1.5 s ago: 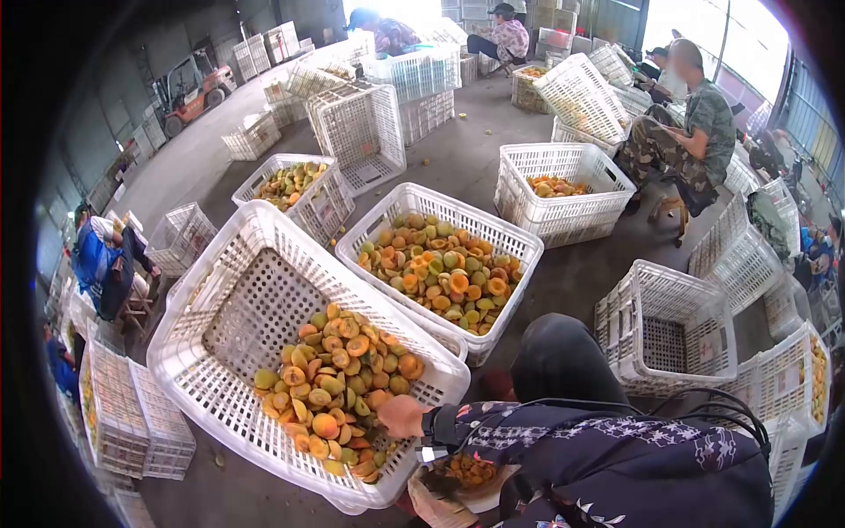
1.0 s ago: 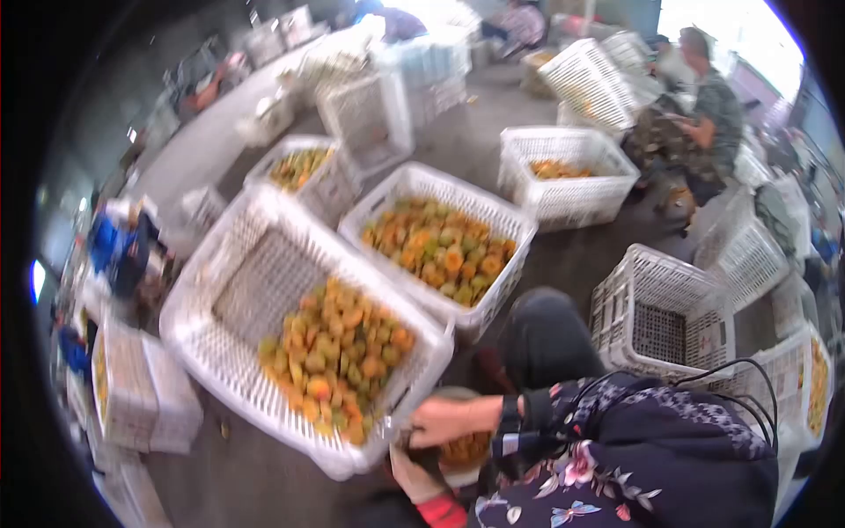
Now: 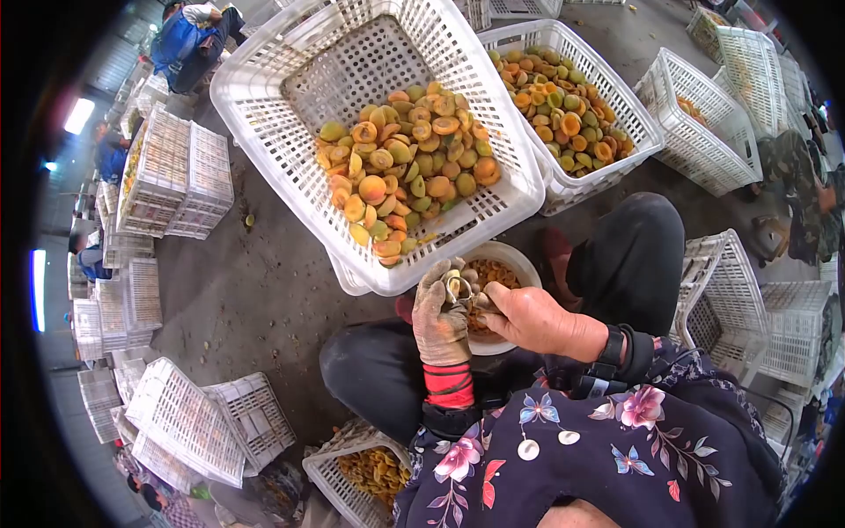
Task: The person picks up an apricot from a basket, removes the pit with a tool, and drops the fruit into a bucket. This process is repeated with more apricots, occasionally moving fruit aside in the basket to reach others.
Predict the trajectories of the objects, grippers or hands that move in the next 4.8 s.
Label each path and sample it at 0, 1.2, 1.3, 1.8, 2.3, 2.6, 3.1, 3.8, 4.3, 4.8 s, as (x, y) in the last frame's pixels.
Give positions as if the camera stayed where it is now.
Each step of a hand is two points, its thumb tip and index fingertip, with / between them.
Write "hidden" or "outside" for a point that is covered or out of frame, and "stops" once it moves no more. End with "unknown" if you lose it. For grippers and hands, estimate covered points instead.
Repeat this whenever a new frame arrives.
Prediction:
metal pitting tool: (470, 296) (461, 313) (461, 316) (466, 307) (468, 323) (470, 323) (498, 315) (458, 164) (432, 186) (465, 302)
green apricot half: (456, 285) (440, 301) (440, 304) (449, 302) (448, 309) (447, 308) (428, 304) hidden hidden hidden
yellow-green apricot half: hidden hidden hidden hidden hidden hidden hidden hidden (420, 202) (442, 298)
left hand: (435, 283)/(445, 266) (410, 284)/(431, 283) (408, 284)/(432, 286) (403, 280)/(449, 279) (417, 277)/(452, 295) (413, 277)/(447, 296) (411, 283)/(417, 272) (420, 281)/(435, 270) (410, 284)/(421, 268) (403, 284)/(443, 280)
right hand: (485, 318)/(496, 301) (467, 332)/(475, 312) (467, 334)/(475, 314) (481, 326)/(489, 308) (473, 339)/(476, 327) (476, 346)/(481, 342) (515, 325)/(513, 312) (456, 187)/(472, 179) (430, 211)/(442, 207) (486, 321)/(489, 303)

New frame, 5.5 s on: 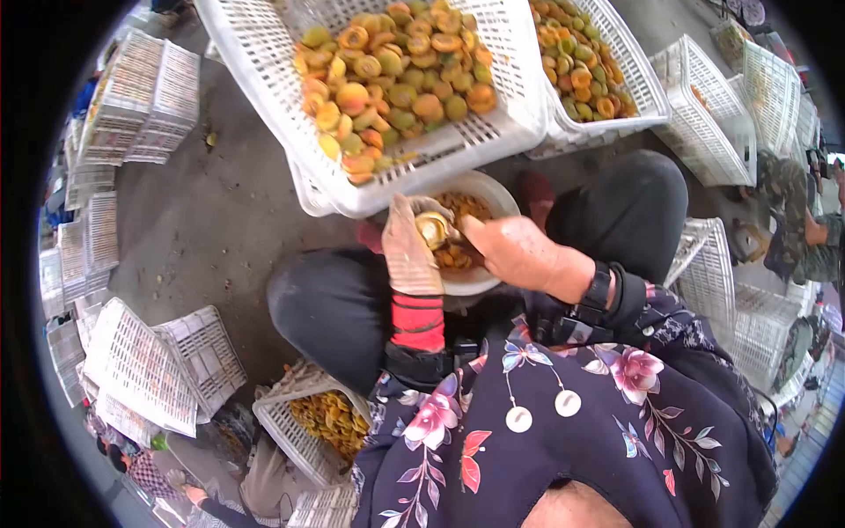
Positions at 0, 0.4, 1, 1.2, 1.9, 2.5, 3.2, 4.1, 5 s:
metal pitting tool: (452, 234) (457, 249) (454, 258) (458, 255) (446, 260) (449, 275) (578, 78) (357, 149) (380, 155)
yellow-green apricot half: (432, 230) (435, 238) (429, 239) (435, 243) (433, 238) (420, 233) (560, 96) hidden hidden
left hand: (395, 197)/(434, 209) (401, 197)/(439, 218) (397, 195)/(434, 218) (410, 193)/(440, 220) (398, 193)/(431, 215) (379, 195)/(418, 211) (395, 200)/(421, 193) (384, 213)/(394, 197) (371, 206)/(374, 194)
right hand: (477, 254)/(478, 237) (457, 270)/(462, 254) (456, 283)/(453, 268) (468, 283)/(462, 284) (453, 288)/(457, 266) (452, 298)/(461, 301) (551, 106)/(561, 98) (364, 165)/(375, 154) (386, 172)/(386, 157)

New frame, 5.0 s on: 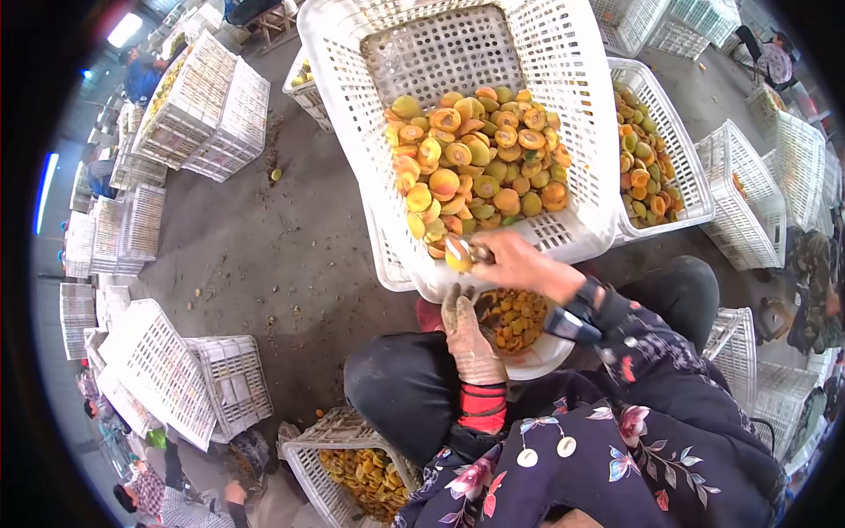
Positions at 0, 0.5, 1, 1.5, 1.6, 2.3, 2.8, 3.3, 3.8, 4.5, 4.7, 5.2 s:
metal pitting tool: (471, 251) (530, 331) (539, 330) (537, 337) (536, 336) (523, 343) (528, 345) (526, 348) (543, 324) (483, 243) (450, 242) (485, 234)
yellow-orange apricot half: (458, 257) (496, 317) (515, 316) (515, 321) (514, 324) (507, 328) (515, 333) (506, 329) (497, 326) hidden hidden hidden
left hand: (461, 300)/(461, 286) (512, 318)/(493, 299) (481, 299)/(511, 296) (489, 302)/(499, 295) (488, 304)/(497, 294) (482, 304)/(496, 292) (495, 300)/(518, 310) (481, 301)/(509, 311) (470, 301)/(491, 296) (491, 314)/(492, 296) (484, 311)/(493, 295) (472, 305)/(476, 291)
right hand: (476, 269)/(475, 253) (536, 354)/(549, 337) (546, 349)/(559, 331) (545, 357)/(552, 339) (545, 359)/(551, 341) (520, 367)/(525, 350) (525, 369)/(523, 347) (531, 371)/(533, 350) (554, 347)/(559, 331) (494, 254)/(494, 241) (463, 251)/(462, 238) (503, 254)/(506, 235)

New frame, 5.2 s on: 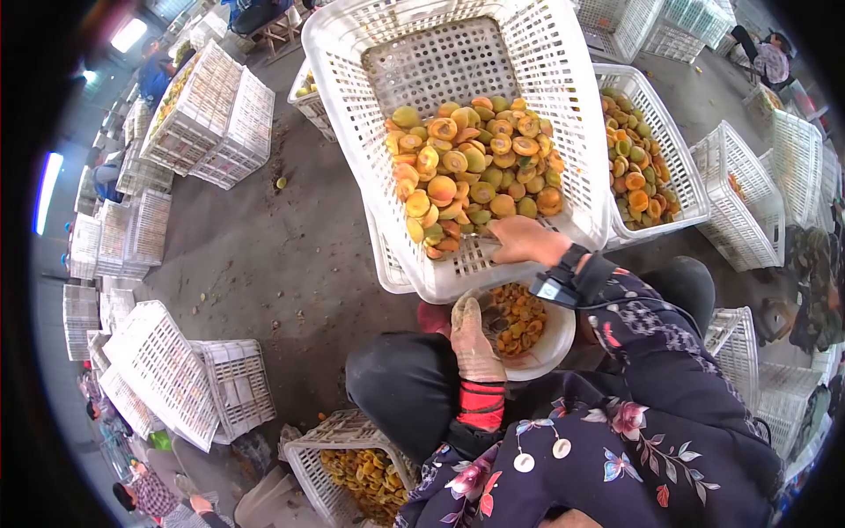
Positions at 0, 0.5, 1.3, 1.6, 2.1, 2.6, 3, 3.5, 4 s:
metal pitting tool: (481, 238) (527, 280) hidden hidden hidden hidden hidden (539, 335) (545, 351)
small greenish apricot half: hidden hidden hidden hidden hidden hidden hidden (528, 328) (533, 346)
left hand: (468, 304)/(472, 291) (495, 296)/(502, 288) (501, 298)/(504, 291) (495, 293)/(499, 287) (514, 303)/(514, 284) (515, 301)/(520, 280) (508, 301)/(507, 288) (513, 315)/(530, 307) (506, 322)/(537, 323)
right hand: (499, 256)/(501, 238) (527, 309)/(525, 299) (517, 324)/(514, 315) (517, 311)/(514, 302) (520, 303)/(517, 291) (533, 307)/(527, 295) (544, 326)/(537, 312) (548, 360)/(554, 341) (556, 370)/(569, 358)

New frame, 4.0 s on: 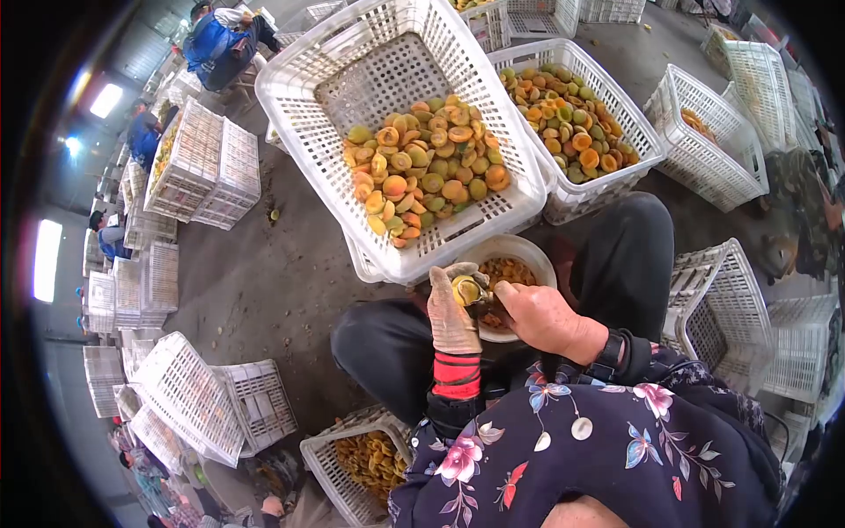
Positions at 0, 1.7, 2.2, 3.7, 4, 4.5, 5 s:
metal pitting tool: (482, 296) (424, 198) (416, 226) (475, 295) (475, 305) (484, 319) (474, 266)
yellow apricot half: hidden hidden (407, 228) (453, 283) (455, 286) (443, 283) hidden
left hand: (431, 270)/(469, 271) (439, 267)/(429, 255) (407, 269)/(421, 256) (430, 255)/(452, 252) (445, 257)/(463, 262) (411, 258)/(434, 253) (447, 258)/(467, 252)
right hand: (497, 312)/(508, 300) (434, 209)/(433, 195) (422, 236)/(419, 218) (480, 313)/(484, 300) (481, 329)/(483, 326) (493, 335)/(493, 323) (480, 282)/(480, 269)

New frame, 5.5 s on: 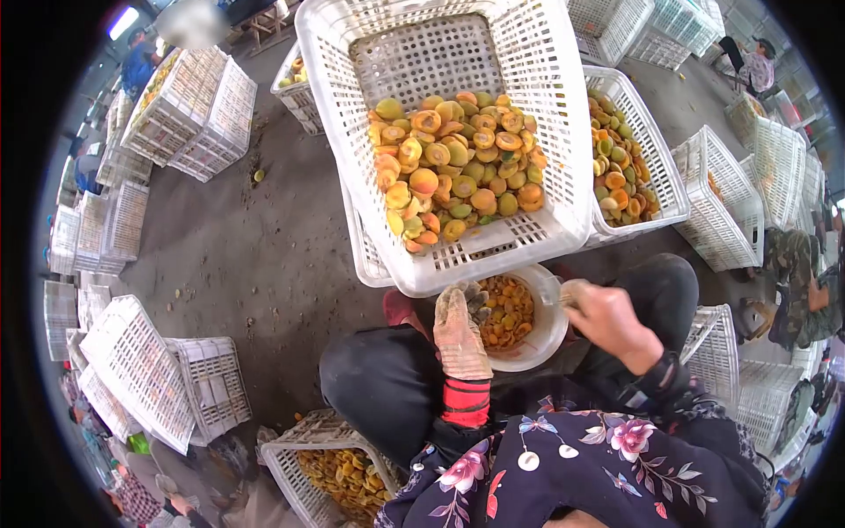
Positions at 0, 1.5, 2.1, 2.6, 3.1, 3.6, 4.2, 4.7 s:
metal pitting tool: (568, 296) (604, 156) (583, 149) (609, 148) (643, 149) (527, 323) (504, 328) (508, 341)
orange apricot half: hidden hidden hidden hidden (619, 151) (491, 308) (489, 322) (493, 326)
left hand: (454, 295)/(460, 285) (499, 278)/(506, 280) (513, 273)/(517, 283) (511, 272)/(517, 284) (516, 306)/(499, 274) (472, 296)/(478, 287) (468, 297)/(475, 284) (472, 293)/(492, 291)
right hand: (565, 310)/(568, 292) (598, 159)/(603, 164) (585, 157)/(587, 156) (579, 156)/(579, 159) (624, 150)/(623, 160) (537, 342)/(545, 325) (520, 348)/(531, 335) (507, 365)/(506, 344)

